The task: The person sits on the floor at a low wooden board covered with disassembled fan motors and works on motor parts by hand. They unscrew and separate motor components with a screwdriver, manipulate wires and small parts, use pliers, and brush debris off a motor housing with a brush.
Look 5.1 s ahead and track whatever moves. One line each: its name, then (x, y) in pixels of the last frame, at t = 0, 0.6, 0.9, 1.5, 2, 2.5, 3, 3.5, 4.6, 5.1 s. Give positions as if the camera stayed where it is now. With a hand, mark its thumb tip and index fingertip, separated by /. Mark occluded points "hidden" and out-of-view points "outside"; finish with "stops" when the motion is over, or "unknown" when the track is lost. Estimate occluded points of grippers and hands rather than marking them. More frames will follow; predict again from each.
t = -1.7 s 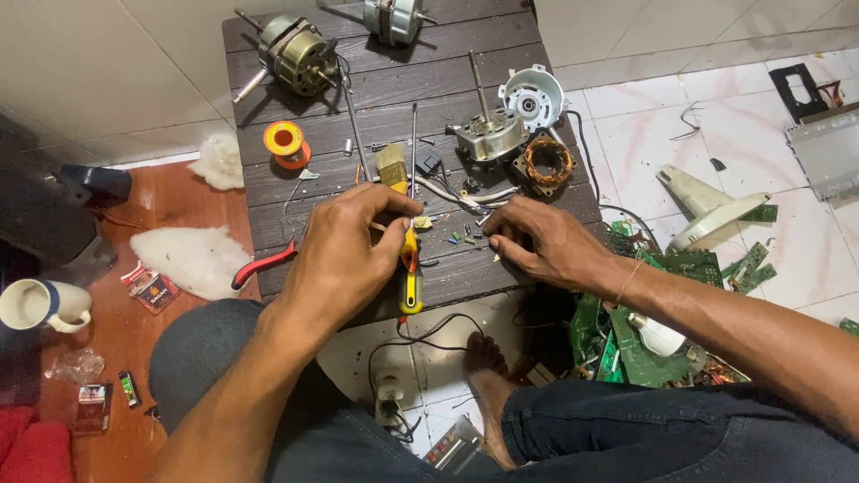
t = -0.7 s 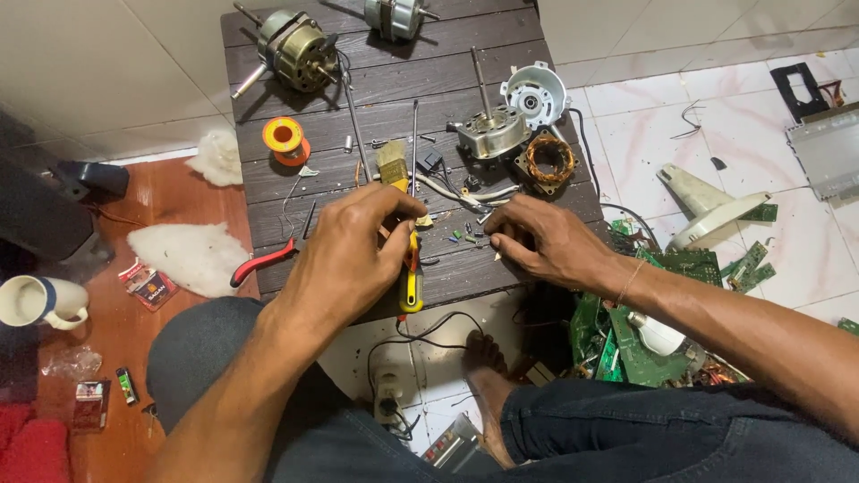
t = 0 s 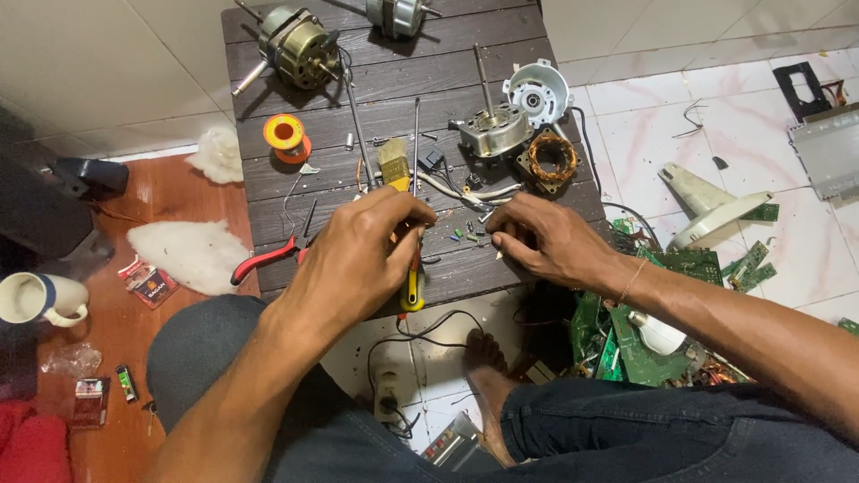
left hand: (410, 231)/(426, 218) (413, 233)/(427, 228) (414, 232)/(430, 229) (416, 235)/(430, 231) (417, 237)/(429, 234) stops

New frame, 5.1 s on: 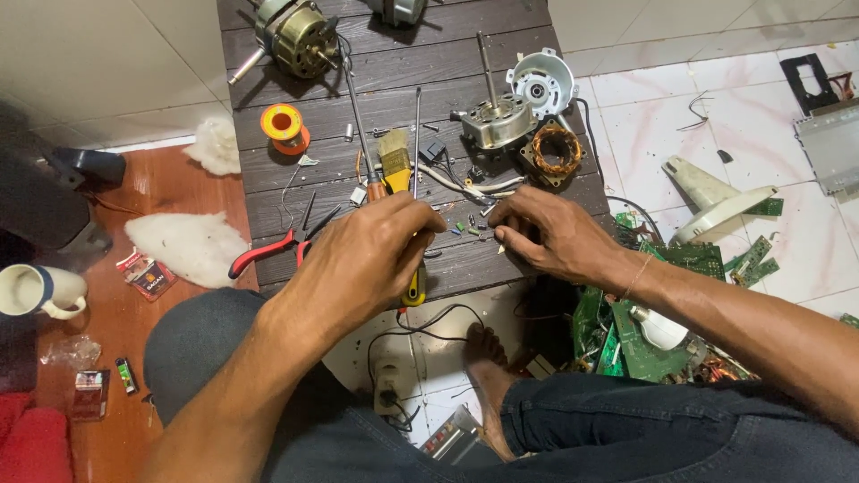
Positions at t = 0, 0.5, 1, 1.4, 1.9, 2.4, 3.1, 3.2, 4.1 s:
left hand: (419, 233)/(432, 234) (420, 234)/(432, 233) (420, 236)/(431, 237) (420, 236)/(431, 237) (418, 236)/(431, 237) (418, 232)/(431, 231) (407, 223)/(429, 216) (405, 222)/(431, 212) (403, 227)/(421, 214)

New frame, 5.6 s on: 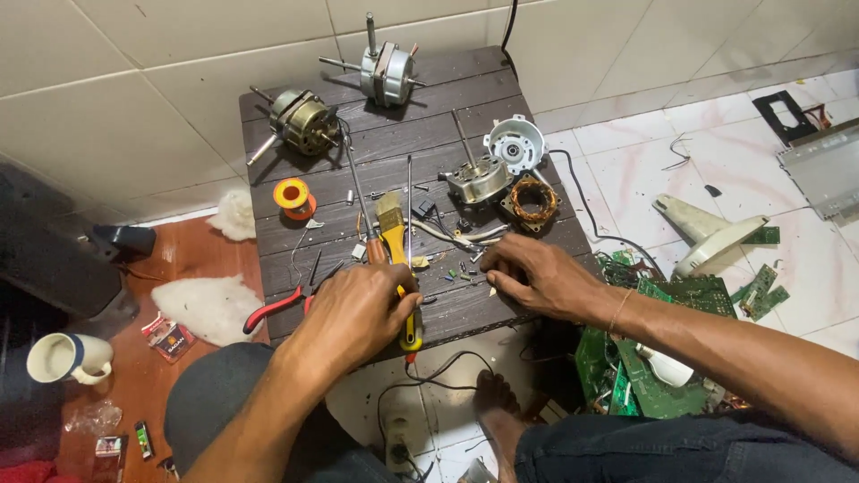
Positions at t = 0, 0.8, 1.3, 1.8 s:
left hand: (408, 298)/(408, 298) (404, 276)/(419, 271) (406, 268)/(422, 267) (379, 251)/(386, 237)

